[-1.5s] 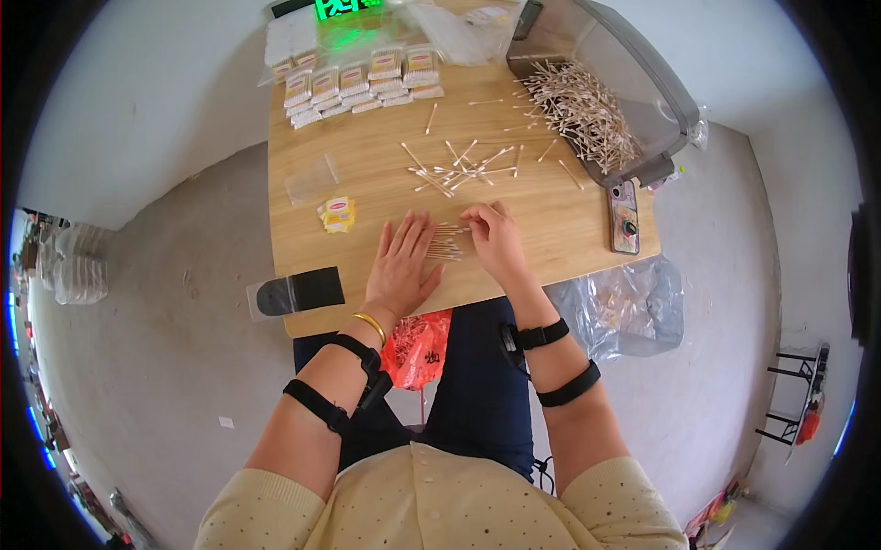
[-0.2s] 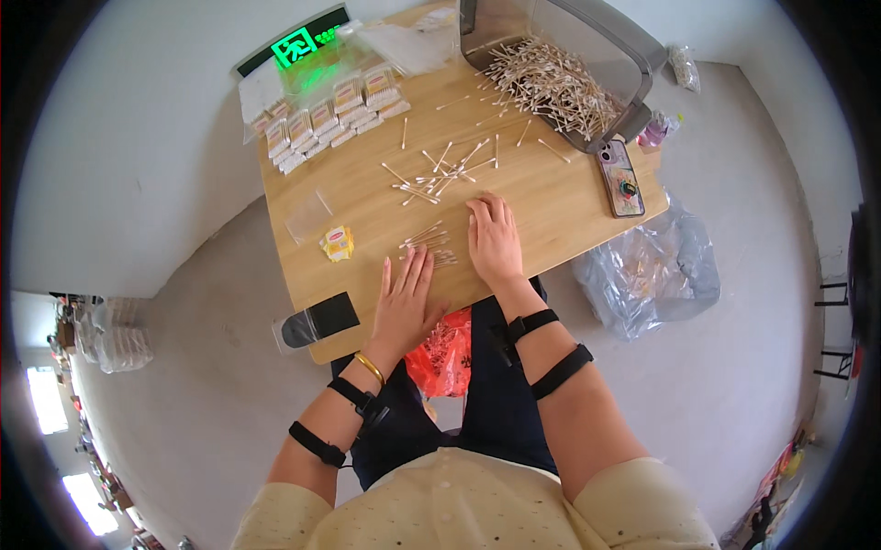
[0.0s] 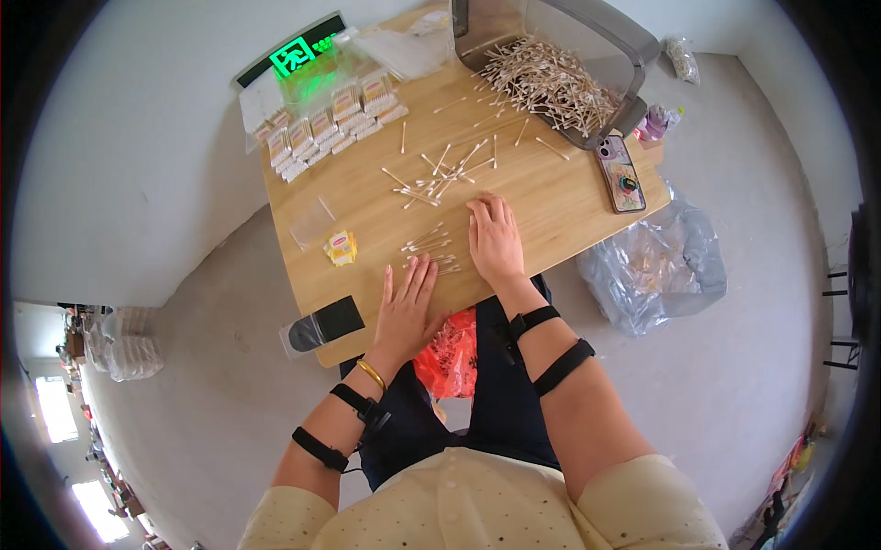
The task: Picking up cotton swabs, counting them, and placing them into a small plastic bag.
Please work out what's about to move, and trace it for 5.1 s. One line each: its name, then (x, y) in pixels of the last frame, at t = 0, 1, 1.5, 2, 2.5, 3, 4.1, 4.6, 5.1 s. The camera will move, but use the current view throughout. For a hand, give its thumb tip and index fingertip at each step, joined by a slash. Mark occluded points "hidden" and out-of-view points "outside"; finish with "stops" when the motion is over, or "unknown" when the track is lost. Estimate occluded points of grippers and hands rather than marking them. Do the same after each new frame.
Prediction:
left hand: (447, 312)/(432, 263) (422, 270)/(396, 227) (426, 251)/(403, 218) (432, 280)/(421, 233) (465, 287)/(440, 237) (403, 264)/(392, 234) (407, 264)/(401, 234) stops
right hand: (474, 218)/(472, 203) (475, 220)/(473, 205) (428, 240)/(422, 224) (485, 223)/(476, 210) (482, 230)/(478, 219) (475, 260)/(468, 250) (456, 289)/(440, 272) (448, 283)/(438, 264) (446, 274)/(438, 257)

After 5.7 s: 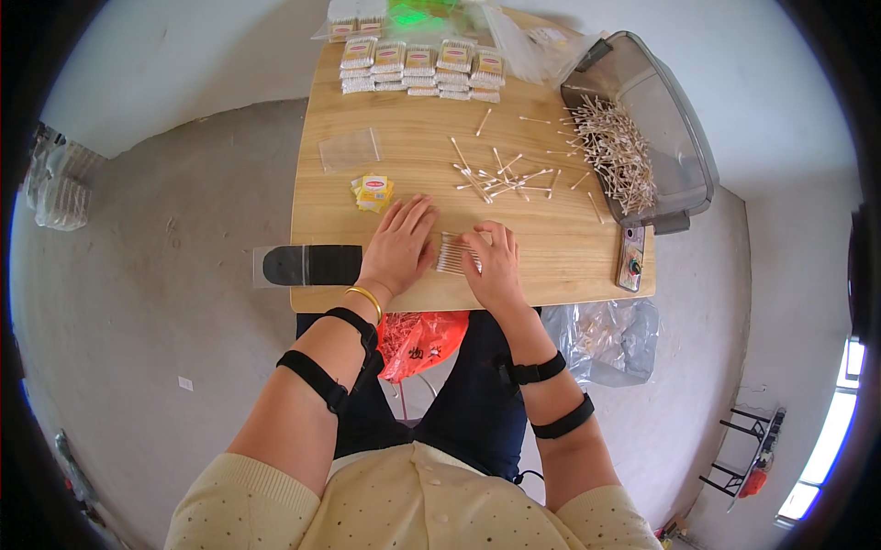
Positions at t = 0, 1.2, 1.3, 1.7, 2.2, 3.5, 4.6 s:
bunch of cotton swabs: (457, 253) (453, 253) (448, 252) (451, 252) (455, 254) (381, 259) (325, 261)
yellow paper label: (373, 188) (373, 188) (373, 188) (367, 187) (376, 181) (378, 257) (318, 260)
small clear plastic bag: (278, 267) (278, 267) (278, 267) (278, 267) hidden (303, 263) (294, 260)
right hand: (467, 256)/(465, 238) (444, 272)/(470, 231) (442, 271)/(467, 231) (439, 267)/(466, 228) (440, 268)/(467, 230) (365, 278)/(392, 228) (315, 279)/(326, 234)

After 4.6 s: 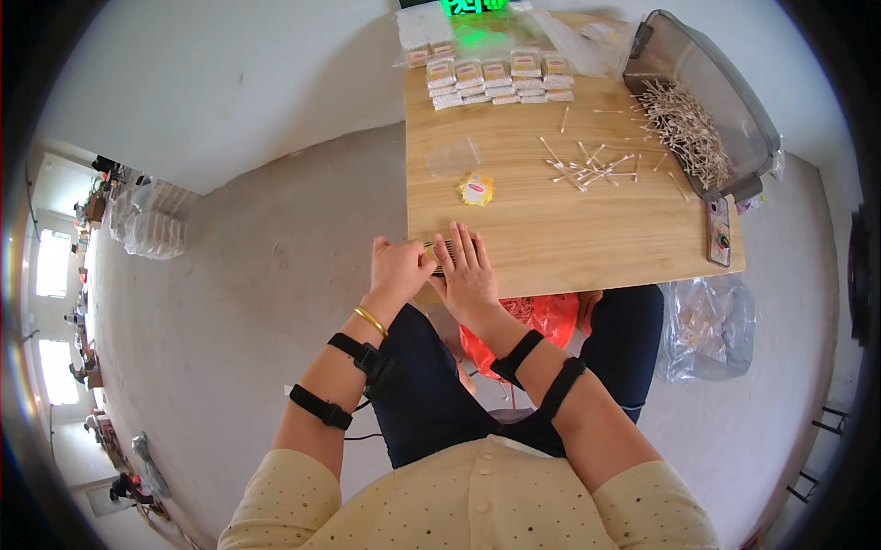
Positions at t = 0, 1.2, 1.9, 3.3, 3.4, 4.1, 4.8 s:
bunch of cotton swabs: (440, 256) (411, 260) stops
yellow paper label: (434, 256) (409, 260) stops
left hand: (427, 261)/(418, 267) (405, 243)/(381, 228) (526, 253)/(521, 223) (558, 254)/(551, 208) stops
right hand: (430, 277)/(438, 235) (503, 255)/(514, 219) (567, 193)/(572, 193) (596, 197)/(594, 190) (591, 192)/(590, 185) (597, 212)/(596, 207) (558, 174)/(562, 168)

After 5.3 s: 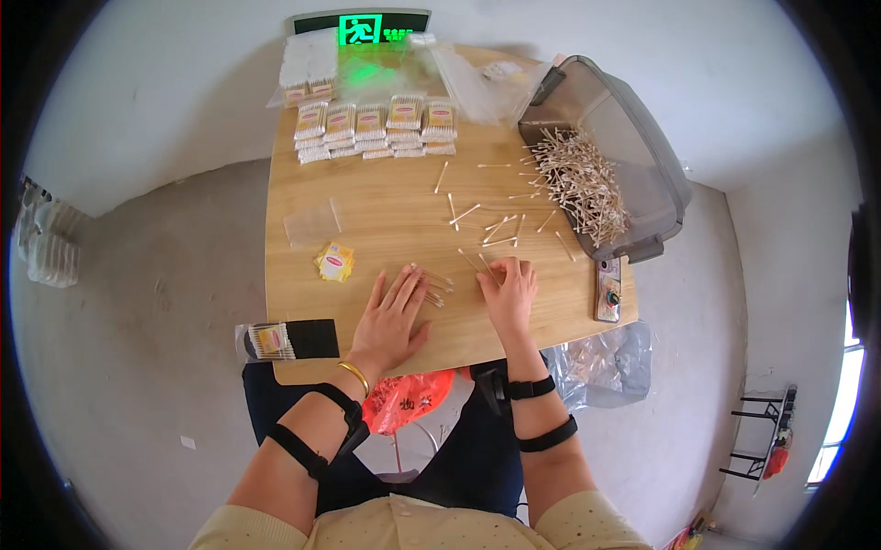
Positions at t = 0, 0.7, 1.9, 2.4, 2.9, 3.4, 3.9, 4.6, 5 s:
bunch of cotton swabs: (434, 287) (436, 283) (428, 281) (430, 287) (424, 291) (418, 296) stops
left hand: (428, 325)/(424, 279) (430, 326)/(427, 279) (426, 315)/(417, 265) (433, 312)/(424, 260) (424, 313)/(425, 264) (423, 327)/(415, 278) (400, 319)/(376, 267) (422, 332)/(414, 277) unknown
right hand: (486, 276)/(493, 273) (457, 230)/(469, 224) (462, 272)/(457, 258) (460, 277)/(458, 256) (438, 254)/(429, 239) (493, 271)/(478, 257) (462, 285)/(454, 267) (484, 280)/(482, 262) (476, 282)/(476, 267)

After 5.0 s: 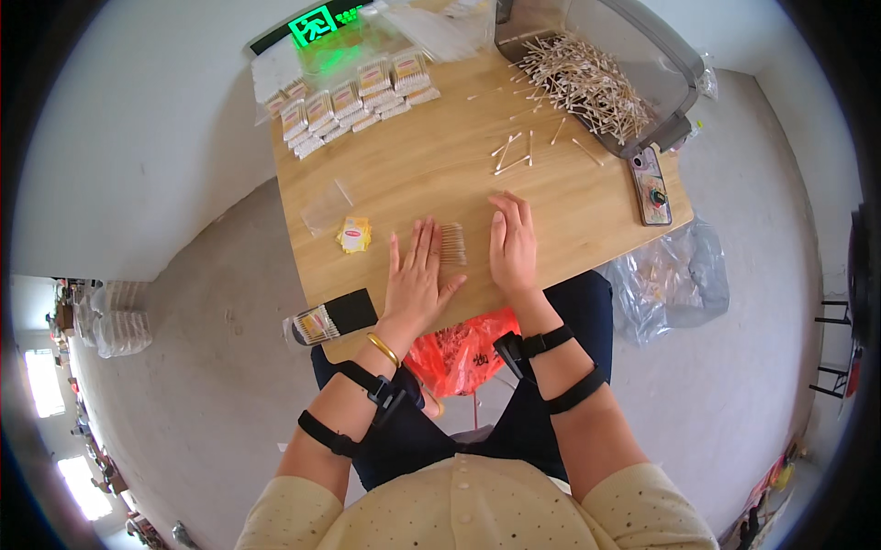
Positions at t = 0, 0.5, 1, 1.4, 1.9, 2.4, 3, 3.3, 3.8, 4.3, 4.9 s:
bunch of cotton swabs: (448, 245) (445, 245) (444, 246) (437, 246) (435, 246) (421, 259) (405, 275) (402, 277) stops
right hand: (499, 214)/(495, 200) (495, 213)/(494, 203) (492, 215)/(492, 204) (457, 270)/(472, 216) (438, 271)/(449, 219) unknown

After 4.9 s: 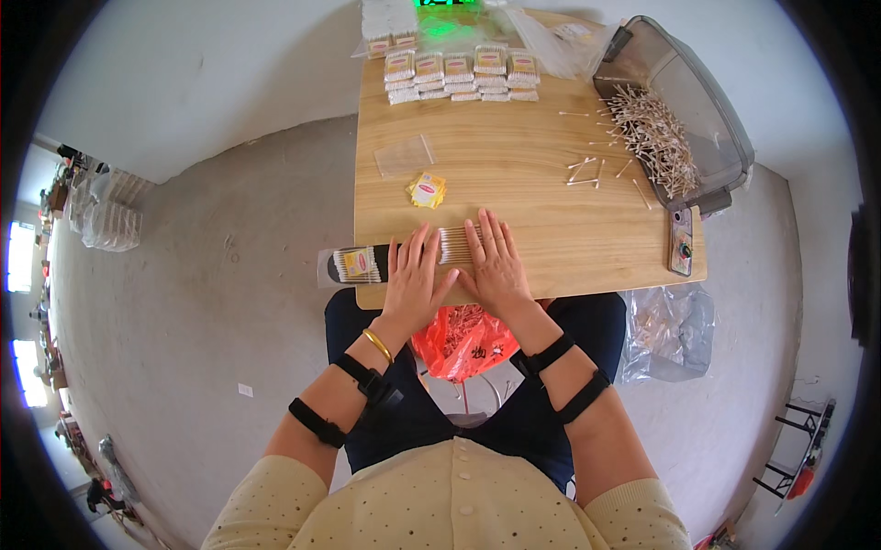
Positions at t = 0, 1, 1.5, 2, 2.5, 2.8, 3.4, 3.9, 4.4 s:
bunch of cotton swabs: (458, 245) (398, 262) (379, 263) (376, 263) (358, 266) (350, 267) stops
few loose cotton swabs: (584, 172) (584, 172) (584, 172) (584, 172) (584, 172) (584, 172) (579, 176) (532, 218) (535, 222)
left hand: (453, 271)/(435, 231) (339, 243)/(349, 259) (335, 244)/(348, 254) (337, 241)/(336, 265) (330, 242)/(334, 262) (307, 252)/(312, 252) (500, 254)/(496, 225) (513, 251)/(514, 205) (516, 253)/(518, 210)
right hand: (454, 269)/(471, 219) (411, 277)/(408, 239) (373, 290)/(377, 244) (383, 290)/(403, 236) (357, 295)/(378, 237) (379, 269)/(391, 227) (577, 186)/(570, 171) (562, 184)/(576, 179) (579, 171)/(584, 168)

